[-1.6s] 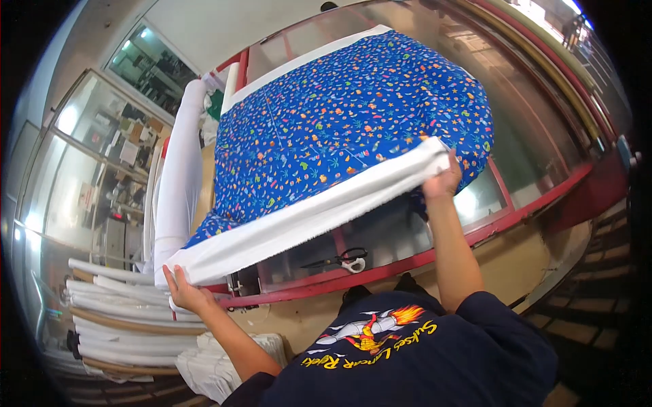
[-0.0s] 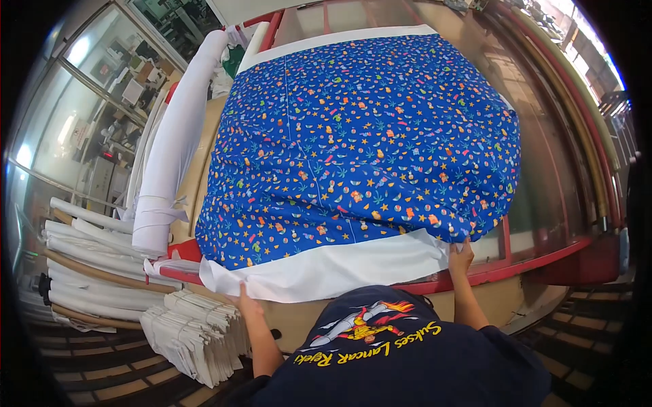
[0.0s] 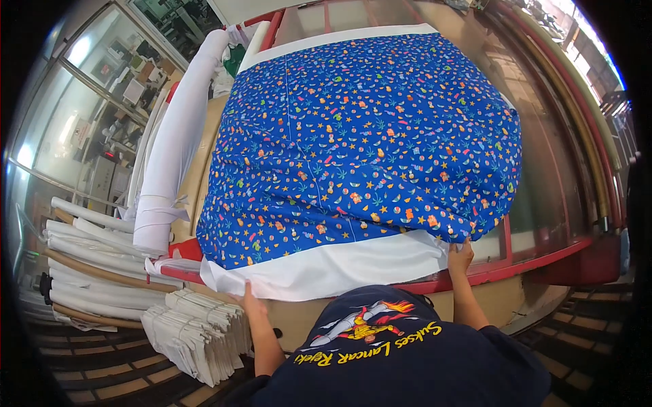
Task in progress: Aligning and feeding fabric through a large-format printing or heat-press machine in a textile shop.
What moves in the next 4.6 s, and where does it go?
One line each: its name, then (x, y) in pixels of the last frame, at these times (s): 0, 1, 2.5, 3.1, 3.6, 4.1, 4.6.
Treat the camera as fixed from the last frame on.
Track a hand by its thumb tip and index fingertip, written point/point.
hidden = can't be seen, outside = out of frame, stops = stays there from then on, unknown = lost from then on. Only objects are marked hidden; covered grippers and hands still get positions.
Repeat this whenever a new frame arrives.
blue patterned fabric with white border: (357, 153) (375, 143) (342, 142) (345, 146) stops
left hand: (246, 281)/(230, 287) (266, 281)/(252, 271) (270, 282)/(254, 275) (273, 283)/(259, 275) (275, 284)/(261, 277) stops

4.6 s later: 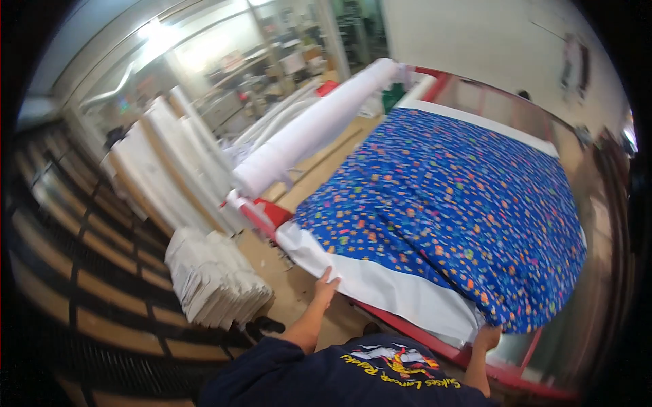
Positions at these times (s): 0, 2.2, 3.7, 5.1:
blue patterned fabric with white border: (453, 209) (477, 205) (485, 204) (543, 227)
left hand: (339, 279)/(331, 269) (300, 233)/(307, 229) (328, 244)/(324, 229) (495, 308)/(493, 290)
right hand: (490, 324)/(497, 322) (542, 303)/(544, 304) (560, 311)/(571, 303) (559, 319)/(568, 302)

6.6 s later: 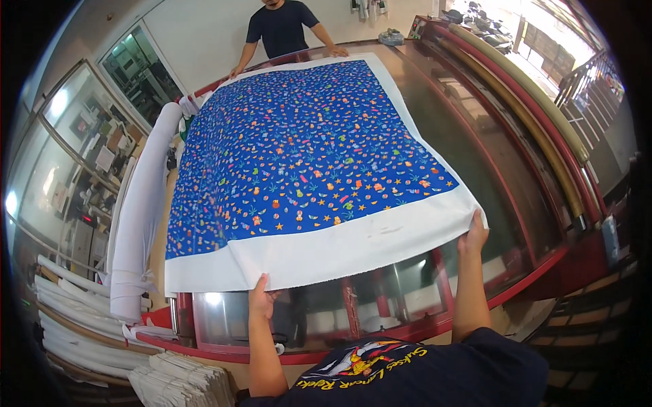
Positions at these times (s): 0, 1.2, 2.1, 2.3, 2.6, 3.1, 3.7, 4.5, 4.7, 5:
blue patterned fabric with white border: (311, 163) (251, 180) (216, 202) (220, 198) (222, 196) (245, 192) (239, 186) (233, 191) (250, 184) (260, 176)
left hand: (263, 275)/(267, 270) (331, 283)/(316, 264) (337, 277)/(336, 264) (333, 271)/(337, 268) (343, 267)/(350, 273) (233, 268)/(216, 261) (247, 275)/(239, 258) (244, 282)/(241, 271) (270, 284)/(268, 273) (321, 274)/(315, 256)
right hand: (477, 209)/(473, 205) (480, 139)/(472, 134) (190, 321)/(179, 310) (251, 264)/(244, 252) (338, 239)/(342, 239) (381, 235)/(382, 237) (404, 237)/(406, 237) (404, 234)/(405, 233) (436, 224)/(437, 222) (478, 164)/(479, 166)

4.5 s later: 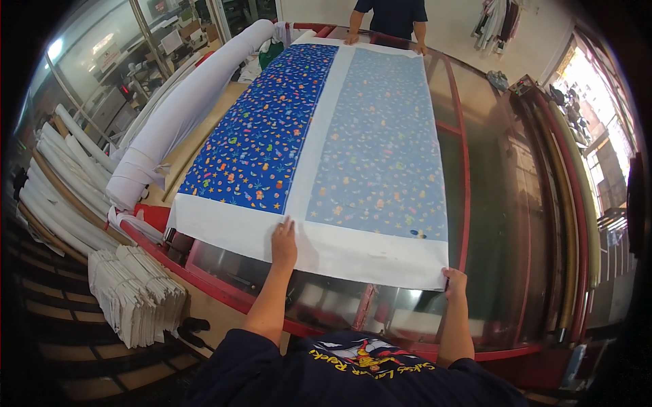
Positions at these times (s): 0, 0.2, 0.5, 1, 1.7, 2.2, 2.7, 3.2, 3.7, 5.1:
blue patterned fabric with white border: (326, 148) (345, 150) (370, 153) (283, 156) (300, 151) (336, 149) (327, 150) (293, 147) (298, 151) (298, 149)
left hand: (289, 237)/(291, 225) (315, 252)/(317, 241) (368, 266)/(370, 249) (391, 266)/(388, 256) (381, 259)/(391, 257) (344, 264)/(332, 237) (384, 269)/(379, 253) (365, 265)/(368, 258) (370, 254)/(382, 260) (360, 256)/(371, 264)
right hand: (444, 269)/(444, 268) (469, 275)/(470, 273) (535, 256)/(535, 257) (229, 173)/(233, 170) (398, 240)/(397, 244) (477, 256)/(477, 259) (477, 111)/(470, 113) (224, 248)/(212, 232) (380, 243)/(379, 241) (308, 223)/(314, 195)

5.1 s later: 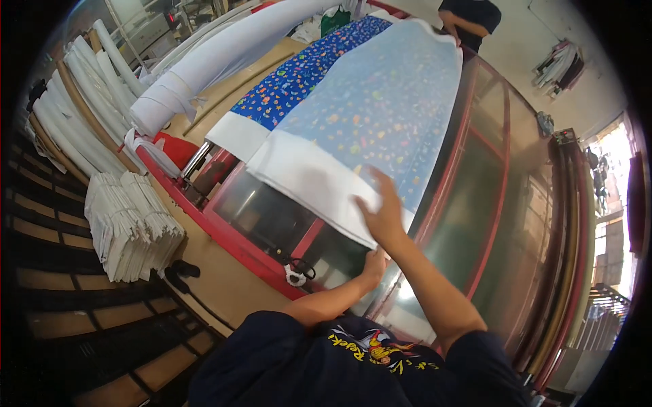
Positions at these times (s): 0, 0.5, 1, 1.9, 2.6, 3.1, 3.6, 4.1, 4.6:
blue patterned fabric with white border: (346, 117) (358, 113) (407, 136) (342, 109) (386, 131) (349, 122) (337, 113) (370, 115) (412, 136)
left hand: (383, 243)/(391, 253) (409, 254)/(407, 254) (393, 266)/(388, 231) (382, 233)/(392, 241) (363, 240)/(355, 205) (404, 249)/(401, 241) (377, 227)/(384, 231) (392, 233)/(389, 218) (394, 259)/(395, 234)
right hand: (358, 197)/(373, 169) (426, 234)/(422, 233) (557, 266)/(554, 260) (395, 210)/(414, 193) (493, 268)/(492, 267) (444, 91)/(438, 64) (358, 186)/(372, 162) (439, 231)/(436, 229) (571, 232)/(570, 224)

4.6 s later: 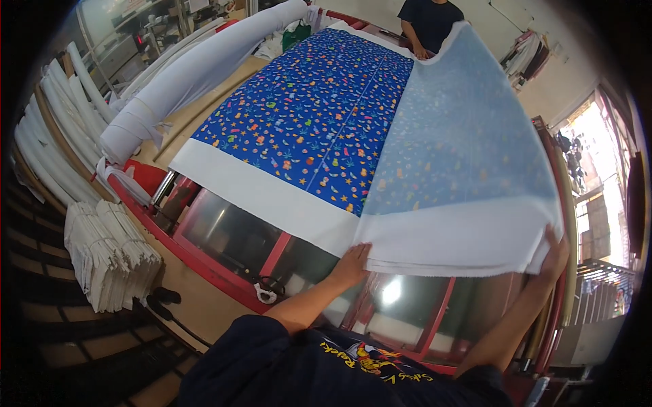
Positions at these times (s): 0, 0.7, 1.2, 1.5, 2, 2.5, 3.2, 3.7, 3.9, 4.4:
blue patterned fabric with white border: (377, 148) (300, 129) (330, 133) (362, 149) (315, 132) (317, 129) (360, 146) (341, 128) (330, 118) (317, 122)
left hand: (370, 270)/(369, 245) (352, 241)/(356, 247) (356, 251)/(352, 235) (350, 264)/(345, 232) (383, 257)/(378, 253) (357, 243)/(364, 249) (331, 260)/(329, 228) (385, 263)/(381, 254) (362, 241)/(362, 236) (366, 232)/(373, 233)
right hand: (546, 224)/(545, 217) (315, 207)/(325, 182) (411, 244)/(411, 242) (498, 264)/(496, 262) (327, 77)/(326, 68) (365, 212)/(380, 192) (476, 263)/(473, 261) (418, 83)/(410, 63) (199, 152)/(195, 106) (372, 223)/(372, 222)

